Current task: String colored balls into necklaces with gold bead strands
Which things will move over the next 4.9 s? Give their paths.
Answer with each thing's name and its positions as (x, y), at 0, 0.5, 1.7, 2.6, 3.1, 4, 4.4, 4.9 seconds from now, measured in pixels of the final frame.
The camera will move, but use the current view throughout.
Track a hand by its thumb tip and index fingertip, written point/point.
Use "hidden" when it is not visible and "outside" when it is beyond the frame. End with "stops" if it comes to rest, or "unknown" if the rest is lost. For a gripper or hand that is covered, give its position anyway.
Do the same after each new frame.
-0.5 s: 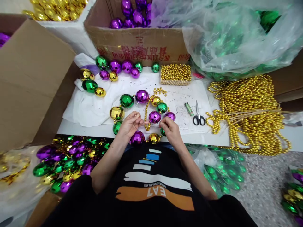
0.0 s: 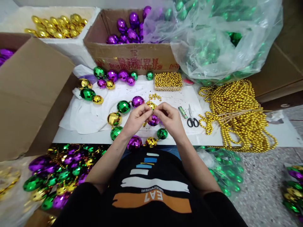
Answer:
necklace of colored balls and gold beads: (143, 122) (142, 122) (143, 121) (144, 117) (145, 117) (147, 115) (146, 114) (146, 111)
black-handled scissors: (192, 118) (192, 118) (200, 128) (170, 122) (170, 123) (184, 126) (189, 127) (189, 127)
left hand: (154, 111)/(152, 115) (151, 115)/(152, 112) (153, 109)/(151, 113) (157, 108)/(155, 111) (157, 106)/(154, 110) (161, 106)/(158, 110) (157, 101)/(155, 107) (154, 110)/(152, 106)
right hand: (155, 111)/(156, 114) (151, 115)/(149, 118) (198, 133)/(197, 126) (169, 128)/(163, 121) (168, 128)/(163, 122) (173, 109)/(167, 103) (185, 125)/(189, 114) (155, 114)/(159, 101)

